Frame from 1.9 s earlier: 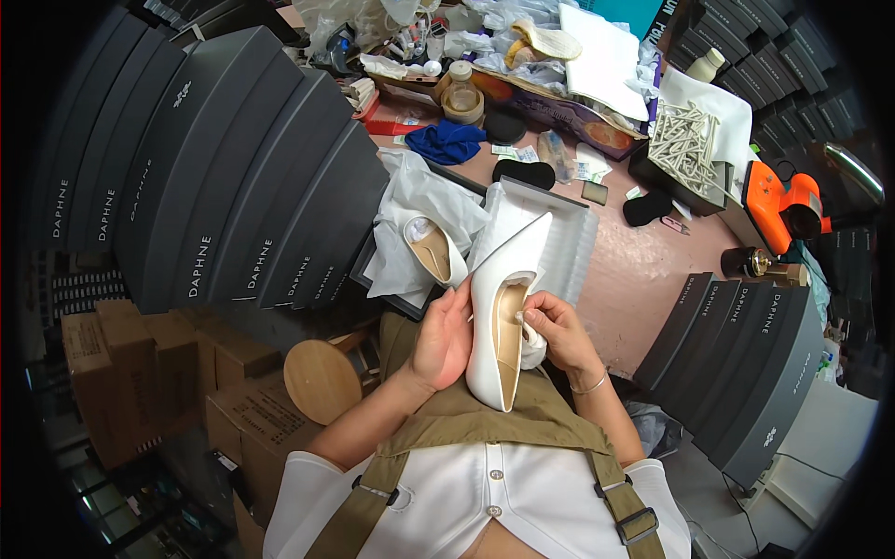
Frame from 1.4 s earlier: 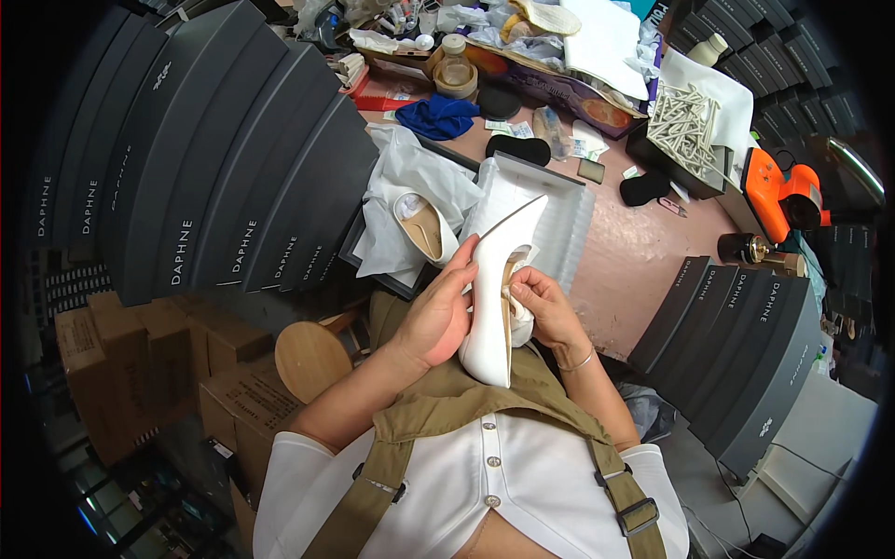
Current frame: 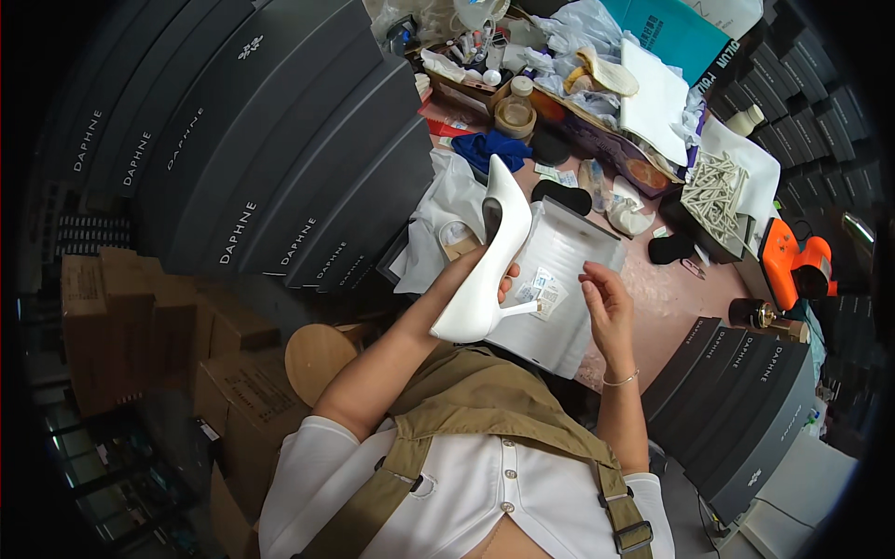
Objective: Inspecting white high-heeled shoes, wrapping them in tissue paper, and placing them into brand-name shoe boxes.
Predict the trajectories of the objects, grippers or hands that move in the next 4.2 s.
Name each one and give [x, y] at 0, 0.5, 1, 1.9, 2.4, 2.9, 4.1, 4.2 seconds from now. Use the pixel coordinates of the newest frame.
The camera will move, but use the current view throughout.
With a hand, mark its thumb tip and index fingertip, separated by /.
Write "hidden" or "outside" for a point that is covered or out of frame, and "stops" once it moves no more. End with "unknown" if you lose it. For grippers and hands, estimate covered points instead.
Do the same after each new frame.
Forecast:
white high-heeled shoe: [488, 254] [536, 274] [527, 292] [546, 295] stops
white high-heeled shoe: [459, 242] [459, 242] [459, 242] [454, 258] [584, 304] [552, 280] [539, 347] [531, 333]
white tissue shoe wrapper: [447, 203] [447, 203] [447, 203] [447, 203] [480, 219] [479, 224] [491, 230] [496, 230]
left hand: [499, 246]/[513, 254] [511, 271]/[513, 258] [489, 236]/[508, 241] [431, 240]/[434, 234] [486, 196]/[491, 190] [435, 242]/[438, 227] [435, 245]/[449, 223] [445, 254]/[461, 231]
right hand: [585, 284]/[586, 269] [530, 349]/[556, 306] [592, 318]/[547, 308] [453, 314]/[462, 286] [632, 365]/[597, 341] [592, 315]/[561, 293] [620, 369]/[571, 353] [601, 357]/[560, 338]

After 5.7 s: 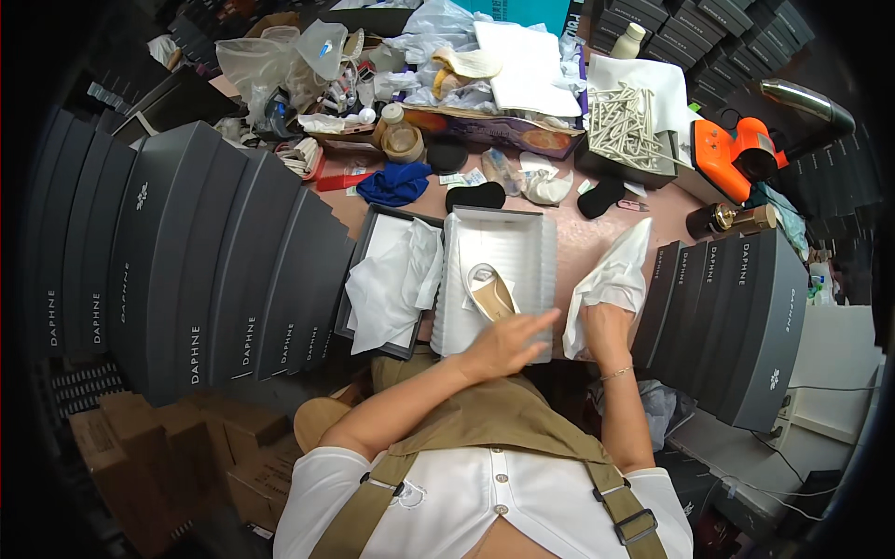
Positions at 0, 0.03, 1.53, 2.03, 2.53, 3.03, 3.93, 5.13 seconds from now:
white high-heeled shoe: [489, 295] [487, 293] [477, 311] [491, 298] [452, 296] [527, 292] [475, 294] hidden
white high-heeled shoe: [611, 279] [604, 279] [592, 258] [592, 258] [592, 258] [592, 258] [592, 258] [598, 265]
white tissue shoe wrapper: [611, 279] [604, 279] [592, 258] [592, 258] [592, 258] [592, 258] [592, 258] [598, 265]
white tissue shoe wrapper: [394, 284] [394, 284] [388, 283] [471, 276] [444, 288] [534, 280] [475, 294] hidden
ribbed white foam liner: [506, 261] [506, 261] [506, 261] [506, 261] [506, 261] [506, 261] [499, 274] [499, 291]
left hand: [535, 340]/[547, 306] [519, 325]/[526, 289] [423, 293]/[423, 272] [494, 348]/[512, 321] [418, 325]/[418, 305] [497, 343]/[485, 290] [437, 319]/[439, 327] [482, 240]/[490, 235]
right hand: [588, 313]/[595, 296] [585, 317]/[593, 301] [528, 296]/[487, 308] [502, 298]/[479, 282] [438, 348]/[428, 315] [531, 287]/[519, 267] [478, 329]/[486, 296] [626, 250]/[617, 241]

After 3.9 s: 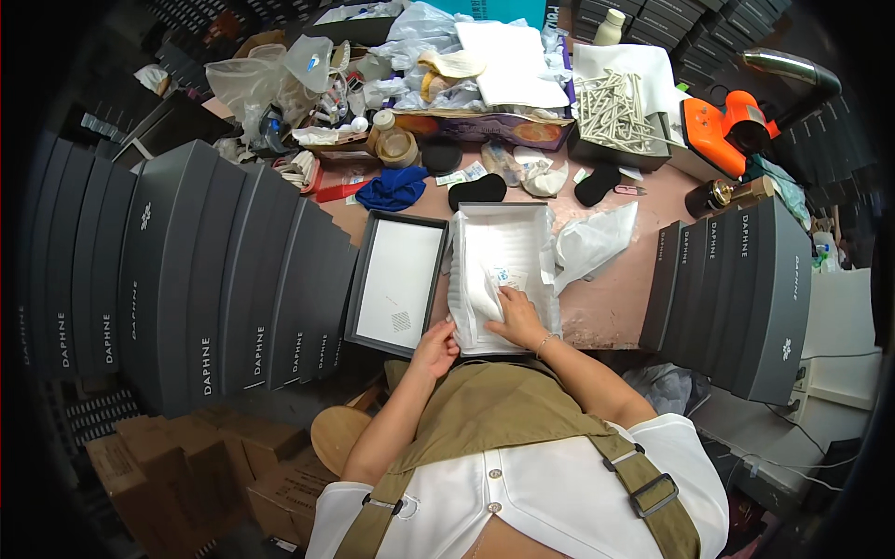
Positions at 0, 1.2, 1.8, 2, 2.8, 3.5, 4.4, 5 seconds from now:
white high-heeled shoe: [593, 240] [603, 251] [476, 349] [485, 298] [491, 265] hidden hidden hidden
white tissue shoe wrapper: [593, 240] [603, 251] [476, 349] [485, 298] [491, 265] hidden hidden hidden
gray shoe box base: [502, 277] [499, 275] [499, 275] [499, 275] [499, 275] [499, 275] [478, 285] [789, 303]
gray Daphne shoe box lid: [397, 282] [397, 282] [397, 282] [397, 282] [395, 281] [408, 253] [473, 276] [821, 308]
ribbed white foam liner: [506, 268] [508, 284] [512, 244] [512, 244] [530, 272] [487, 281] hidden hidden
left hand: [448, 317]/[450, 325] [488, 235]/[496, 230] [428, 362]/[438, 310] [447, 278]/[434, 249] [418, 305]/[408, 290] [397, 330]/[409, 317] [434, 298]/[434, 297] [628, 373]/[652, 325]
right hand: [489, 325]/[496, 292] [630, 235]/[621, 227] [542, 378]/[529, 313] [521, 350]/[529, 294] [525, 316]/[522, 307] [497, 293]/[508, 248] [501, 283]/[507, 277] [845, 359]/[830, 341]

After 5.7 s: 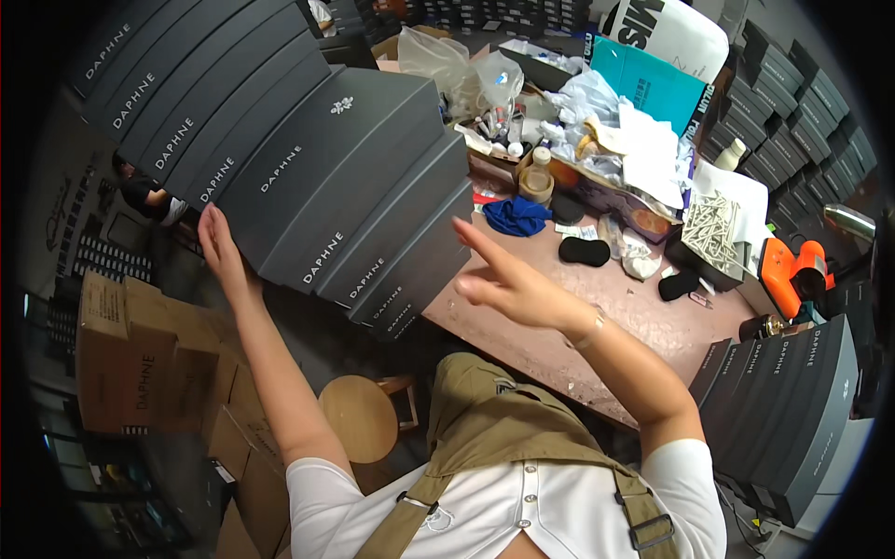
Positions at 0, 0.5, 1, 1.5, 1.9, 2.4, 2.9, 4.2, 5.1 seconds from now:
gray shoe box base: [357, 203] [466, 211] [579, 332] [582, 327] stops
gray Daphne shoe box lid: [308, 154] [458, 195] [587, 319] [517, 270] stops
ribbed white foam liner: hidden hidden hidden [593, 314] [593, 314] [593, 314] [560, 312] [561, 316] [577, 318]
left hand: [207, 207]/[218, 201] [380, 304]/[374, 267] [528, 323]/[533, 330] [511, 327]/[511, 318] [576, 427]/[579, 417] [555, 369]/[565, 348] [518, 402]/[517, 399] [546, 320]/[534, 295] [560, 352]/[566, 333]
right hand: [459, 290]/[458, 220] [557, 277]/[534, 223] [608, 365]/[600, 373] [592, 364]/[615, 341] [586, 369]/[594, 366] [564, 356]/[567, 333] [504, 342]/[520, 301] [593, 335]/[605, 317] [676, 348]/[678, 345]

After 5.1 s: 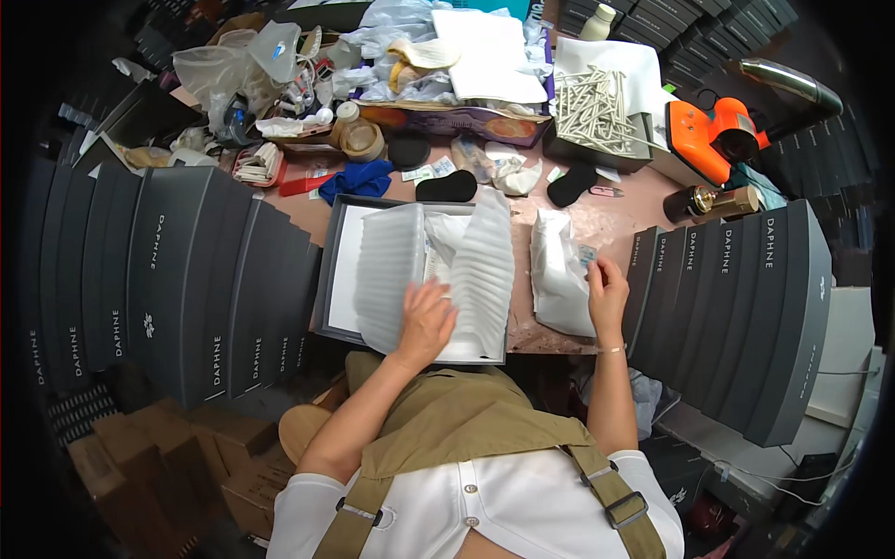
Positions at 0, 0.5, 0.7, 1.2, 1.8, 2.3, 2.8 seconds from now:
gray shoe box base: [461, 284] [460, 285] [462, 284] [452, 287] [438, 297] stops
tissue-wrapped white shoe: [445, 245] [445, 245] [445, 245] [445, 245] [408, 324] [422, 328] [374, 311]
ribbed white foam liner: [454, 279] [455, 289] [456, 286] [447, 292] [485, 239] stops
left hand: [455, 318]/[453, 295] [424, 300]/[406, 280] [437, 286]/[420, 267] [426, 291]/[405, 266] [413, 296]/[443, 280] [408, 294]/[426, 280] [362, 284]/[386, 271]
right hand: [590, 264]/[591, 259] [501, 305]/[512, 274] [520, 300]/[518, 281] [491, 297]/[509, 267] [446, 273]/[454, 268] [428, 261]/[432, 252] [472, 278]/[469, 275]

